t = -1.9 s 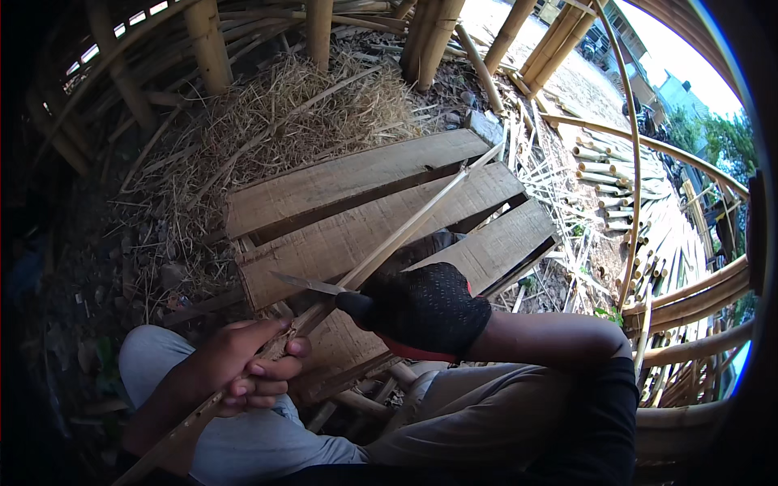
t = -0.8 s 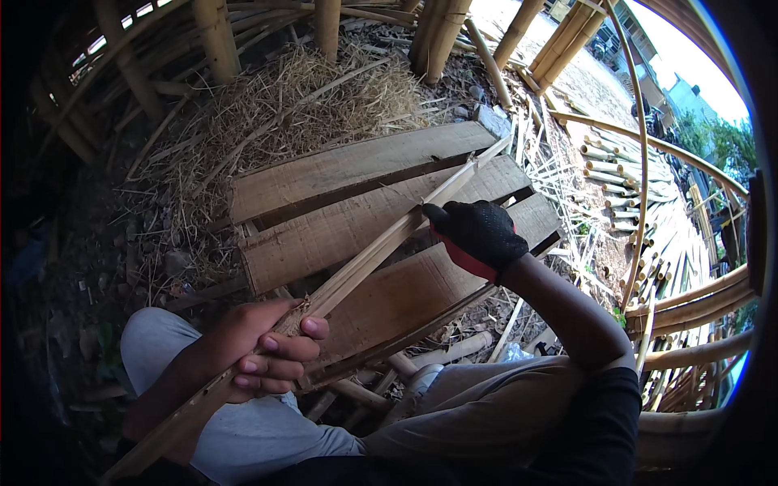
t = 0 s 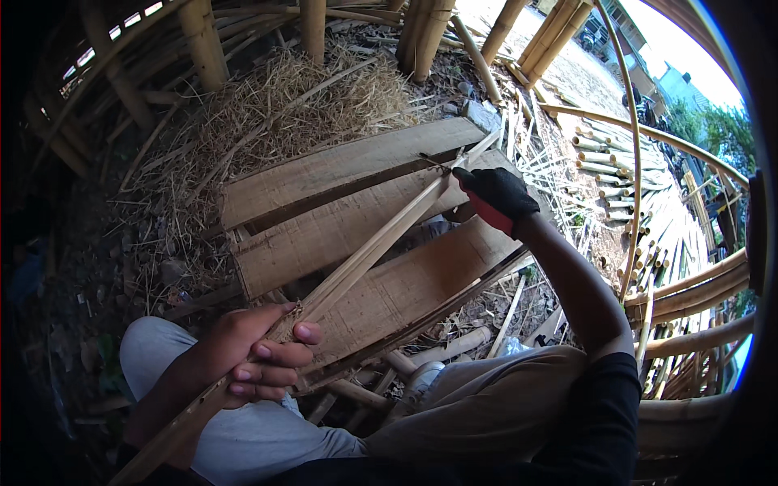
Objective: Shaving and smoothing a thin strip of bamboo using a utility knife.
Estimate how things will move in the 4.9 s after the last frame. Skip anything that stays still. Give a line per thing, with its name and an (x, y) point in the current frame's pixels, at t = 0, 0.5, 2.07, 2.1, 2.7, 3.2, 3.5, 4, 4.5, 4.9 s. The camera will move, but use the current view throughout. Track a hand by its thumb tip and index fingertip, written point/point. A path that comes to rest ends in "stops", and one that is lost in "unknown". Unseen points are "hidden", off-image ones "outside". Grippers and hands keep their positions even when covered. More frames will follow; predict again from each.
long thin bamboo strip: (337, 283) (340, 286) (322, 288) (323, 289) (339, 287) (341, 286) (331, 288) stops
utility knife: (450, 170) (474, 162) (409, 199) (441, 170) (472, 166) (479, 169) (411, 221) (461, 150) (461, 149) (453, 164)
left hand: (289, 304)/(289, 332) (290, 309)/(290, 338) (281, 313)/(282, 344) (284, 314)/(284, 346) (295, 307)/(296, 359) (294, 302)/(296, 348) stops
right hand: (449, 189)/(446, 192) (469, 177)/(472, 181) (425, 205)/(441, 218) (447, 185)/(463, 201) (458, 179)/(478, 210) (476, 179)/(493, 209) (432, 215)/(443, 228) (466, 148)/(481, 161) (466, 148)/(467, 156) (459, 204)/(465, 200)

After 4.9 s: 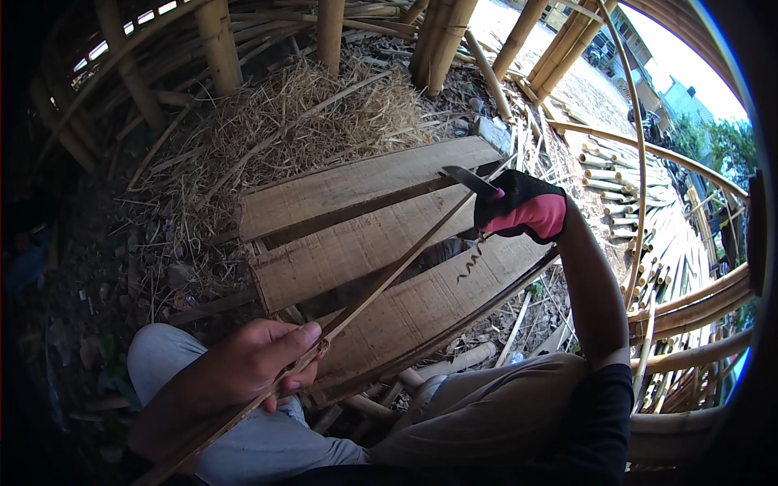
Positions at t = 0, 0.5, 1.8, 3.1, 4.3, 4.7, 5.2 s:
long thin bamboo strip: (362, 303) (364, 306) (346, 307) (360, 292) (353, 300) (348, 300) (345, 302)
utility knife: (479, 186) (484, 127) (372, 274) (427, 239) (416, 235) (399, 251) (442, 207)
left hand: (317, 325)/(320, 364) (317, 326)/(321, 365) (303, 321)/(307, 361) (303, 321)/(303, 356) (299, 325)/(295, 358) (295, 328)/(290, 362) (290, 334)/(283, 359)
right hand: (483, 226)/(488, 221) (486, 128)/(478, 145) (416, 290)/(388, 264) (436, 267)/(432, 259) (431, 254)/(428, 248) (427, 252)/(428, 248) (439, 219)/(449, 235)

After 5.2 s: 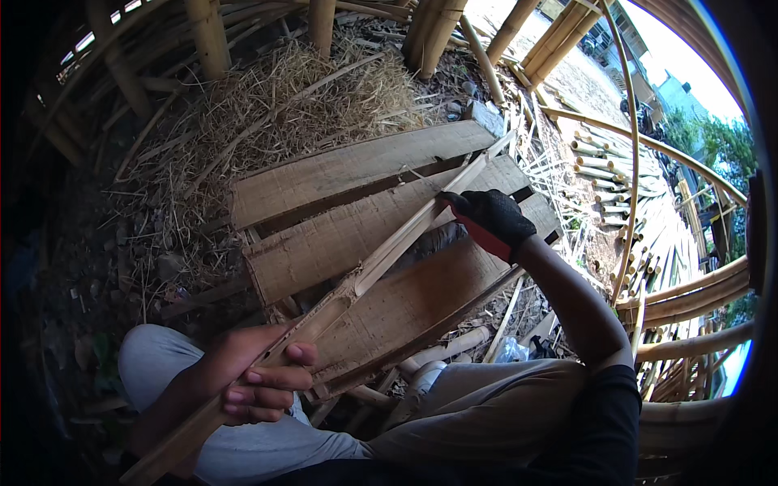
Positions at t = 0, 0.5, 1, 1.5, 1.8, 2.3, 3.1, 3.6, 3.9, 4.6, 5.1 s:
long thin bamboo strip: (345, 293) (339, 294) (336, 304) (335, 301) (332, 300) (330, 310) (326, 305) (328, 306) (327, 306) (330, 307) (334, 300)
utility knife: (440, 194) (421, 218) (454, 189) (448, 186) (469, 173) (469, 171) (471, 170) (469, 167) (437, 189) (448, 176) (448, 177)
left hand: (289, 327)/(284, 355) (278, 329)/(272, 361) (280, 334)/(274, 370) (276, 326)/(277, 369) (272, 327)/(280, 374) (271, 339)/(279, 385) (264, 334)/(270, 380) (264, 332)/(272, 377) (269, 330)/(270, 376) (270, 332)/(267, 378) (274, 326)/(271, 372)
right hand: (437, 207)/(446, 222) (440, 221)/(447, 229) (465, 189)/(479, 210) (461, 189)/(457, 208) (472, 181)/(475, 212) (476, 171)/(483, 204) (477, 168)/(485, 204) (467, 166)/(475, 207) (449, 180)/(459, 227) (458, 173)/(464, 218) (450, 177)/(459, 225)

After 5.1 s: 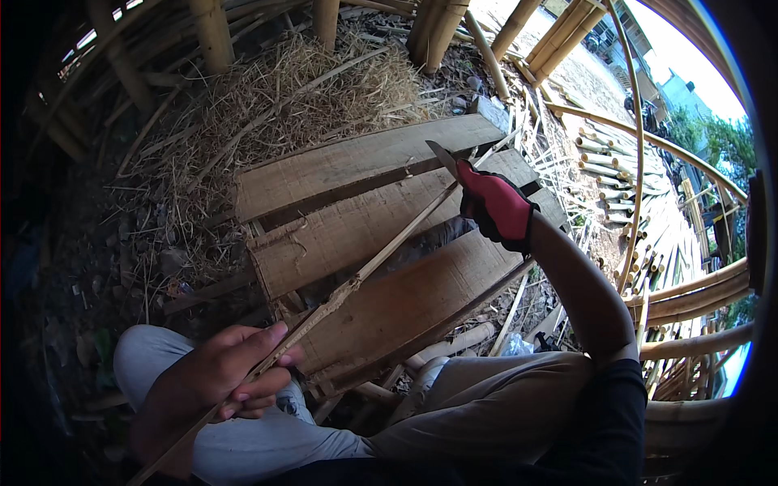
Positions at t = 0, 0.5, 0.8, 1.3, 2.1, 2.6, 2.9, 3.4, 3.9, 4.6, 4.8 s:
long thin bamboo strip: (342, 293) (348, 289) (350, 290) (351, 287) (355, 289) (356, 283) (359, 285) (357, 291) (349, 306) (330, 286) (326, 281)
utility knife: (453, 168) (449, 166) (444, 174) (436, 177) (385, 243) (412, 201) (481, 159) (472, 166) (478, 161) (483, 153) (463, 156)
left hand: (279, 320)/(277, 368) (285, 317)/(285, 366) (290, 313)/(290, 362) (294, 309)/(294, 358) (295, 312)/(297, 363) (297, 309)/(299, 356) (300, 311)/(301, 360) (300, 319)/(303, 369) (291, 331)/(289, 381) (264, 307)/(260, 357) (265, 304)/(262, 353)
right hand: (456, 168)/(464, 217) (452, 169)/(458, 218) (442, 178)/(448, 231) (431, 186)/(439, 240) (404, 236)/(420, 292) (414, 210)/(416, 258) (484, 155)/(483, 192) (482, 154)/(479, 188) (492, 148)/(488, 187) (485, 162)/(488, 186) (469, 165)/(475, 190)

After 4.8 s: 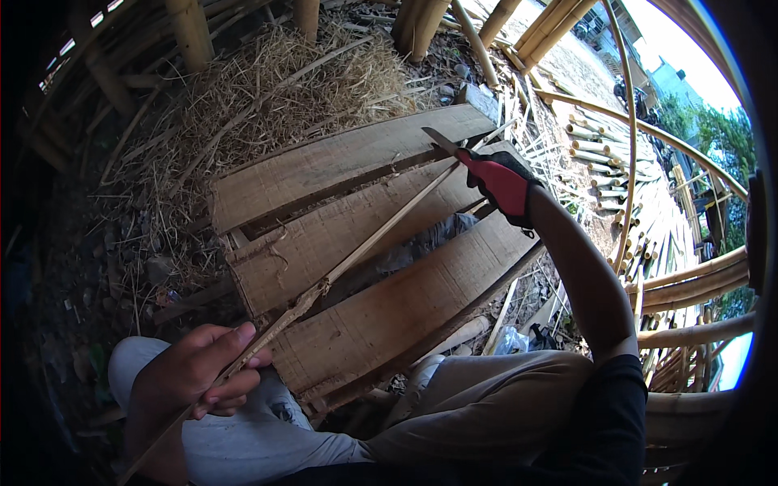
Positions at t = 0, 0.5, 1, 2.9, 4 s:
long thin bamboo strip: (311, 295) (312, 302) (317, 299) (329, 311) (338, 300)
utility knife: (455, 149) (455, 147) (441, 163) (420, 188) (452, 170)
left hand: (250, 323)/(250, 374) (248, 328)/(247, 376) (252, 330)/(253, 378) (272, 342)/(280, 389) (273, 330)/(280, 380)
right hand: (461, 159)/(468, 185) (460, 151)/(474, 190) (447, 166)/(462, 202) (449, 185)/(461, 228) (448, 193)/(449, 231)

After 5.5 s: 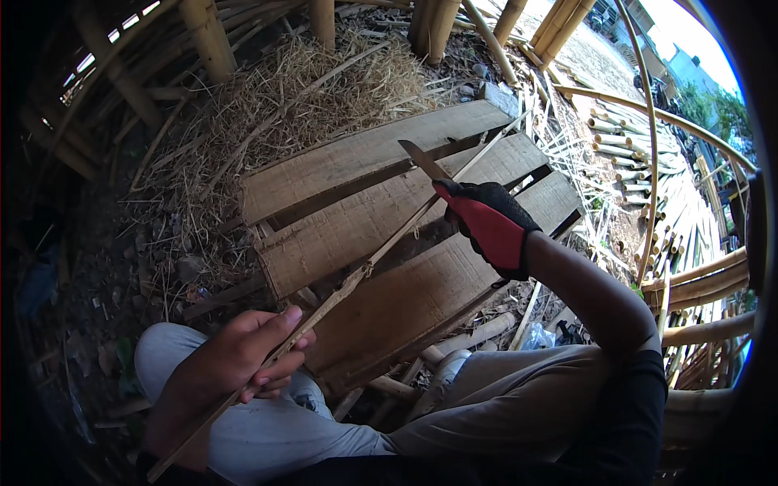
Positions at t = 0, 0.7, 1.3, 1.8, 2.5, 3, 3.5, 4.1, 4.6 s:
long thin bamboo strip: (354, 279) (359, 283) (365, 294) (367, 289) (365, 285) (361, 285) (349, 287) (354, 290) (351, 295)
utility knife: (438, 175) (400, 238) (396, 269) (433, 211) (473, 183) (458, 183) (430, 204) (479, 154) (495, 155)
left hand: (298, 305)/(299, 355) (301, 309)/(305, 356) (308, 323)/(308, 374) (307, 321)/(314, 372) (306, 316)/(310, 366) (298, 316)/(303, 357) (292, 319)/(290, 356) (294, 320)/(296, 366) (296, 329)/(299, 370)
right hand: (433, 208)/(438, 233) (423, 231)/(423, 257) (419, 289)/(425, 277) (441, 237)/(448, 223) (487, 204)/(474, 192) (467, 205)/(457, 194) (457, 219)/(448, 202) (487, 158)/(489, 176) (501, 156)/(507, 188)

